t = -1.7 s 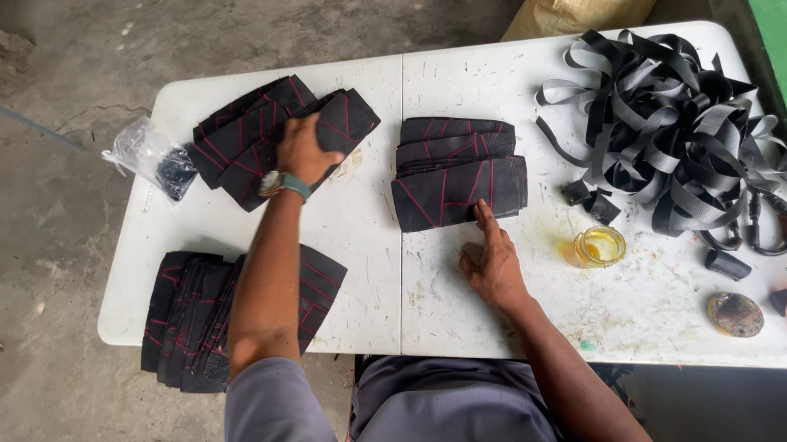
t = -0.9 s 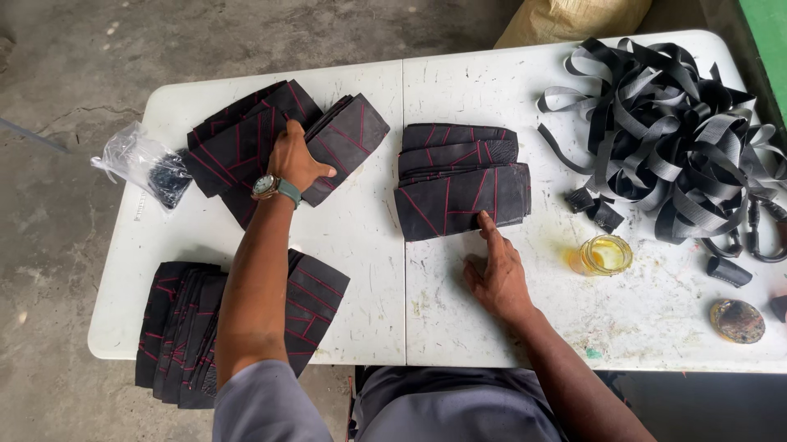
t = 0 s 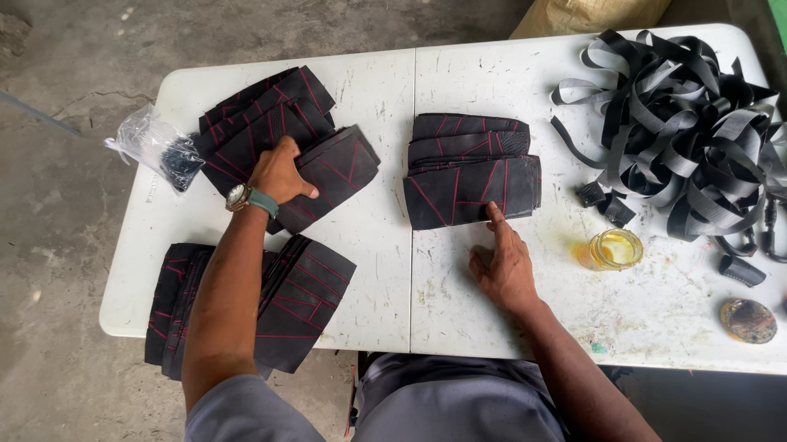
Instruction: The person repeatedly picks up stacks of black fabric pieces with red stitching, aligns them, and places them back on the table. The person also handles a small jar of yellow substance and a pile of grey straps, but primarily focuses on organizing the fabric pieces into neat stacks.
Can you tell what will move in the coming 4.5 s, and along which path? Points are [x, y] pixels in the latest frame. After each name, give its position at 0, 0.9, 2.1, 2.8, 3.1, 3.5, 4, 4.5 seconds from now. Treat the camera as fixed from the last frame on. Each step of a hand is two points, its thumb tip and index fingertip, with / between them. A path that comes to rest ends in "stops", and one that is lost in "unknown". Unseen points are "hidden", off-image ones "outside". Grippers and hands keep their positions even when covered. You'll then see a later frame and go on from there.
stack of black fabric pieces with red stitching and orange backing: [326, 178] [460, 269] [468, 285] [461, 278] [499, 300] [515, 310] [511, 312] [503, 306]
left hand: [315, 195]/[294, 153] [444, 304]/[421, 237] [504, 304]/[506, 261] [492, 285]/[497, 280] [507, 314]/[510, 295] [511, 319]/[529, 311] [522, 332]/[524, 311] [503, 311]/[511, 300]
right hand: [478, 258]/[496, 201] [514, 308]/[555, 225] [576, 307]/[569, 236] [607, 288]/[601, 250] [652, 295]/[655, 249] [676, 399]/[658, 364] [657, 393]/[631, 354] [641, 345]/[662, 321]

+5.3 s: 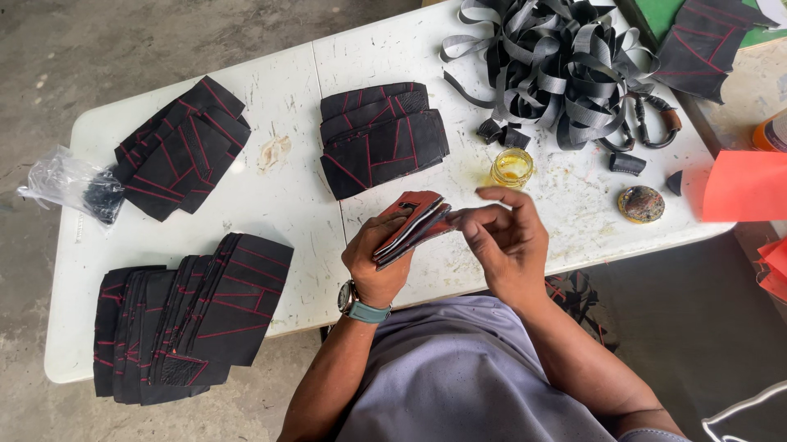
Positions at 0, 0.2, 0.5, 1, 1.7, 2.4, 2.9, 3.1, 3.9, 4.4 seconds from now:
left hand: [416, 224]/[401, 222] [425, 225]/[411, 221] [436, 228]/[414, 219] [437, 233]/[421, 223] [436, 226]/[417, 219] [439, 239]/[422, 226] [444, 245]/[426, 228] [419, 230]/[407, 222] [411, 228]/[395, 224] [422, 230]/[409, 226]
right hand: [467, 227]/[482, 193] [466, 221]/[494, 180] [457, 231]/[488, 176] [458, 228]/[489, 173] [461, 221]/[493, 180] [459, 236]/[494, 193] [464, 239]/[495, 188] [487, 216]/[509, 162] [523, 202]/[507, 167] [516, 246]/[477, 213]

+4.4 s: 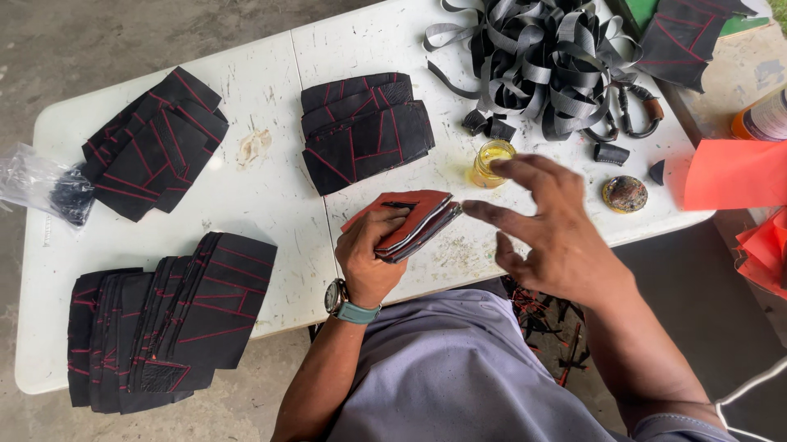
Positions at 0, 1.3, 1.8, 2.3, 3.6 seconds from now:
stack of black fabric pieces with red stitching and orange backing: [407, 222] [399, 230] [396, 230] [385, 224] [353, 137]
left hand: [413, 226]/[400, 222] [407, 230]/[389, 225] [404, 232]/[387, 230] [387, 230]/[373, 216] [195, 145]/[144, 81]
right hand: [508, 242]/[469, 209] [505, 252]/[466, 218] [489, 252]/[451, 218] [491, 215]/[477, 162] [493, 210]/[501, 153]

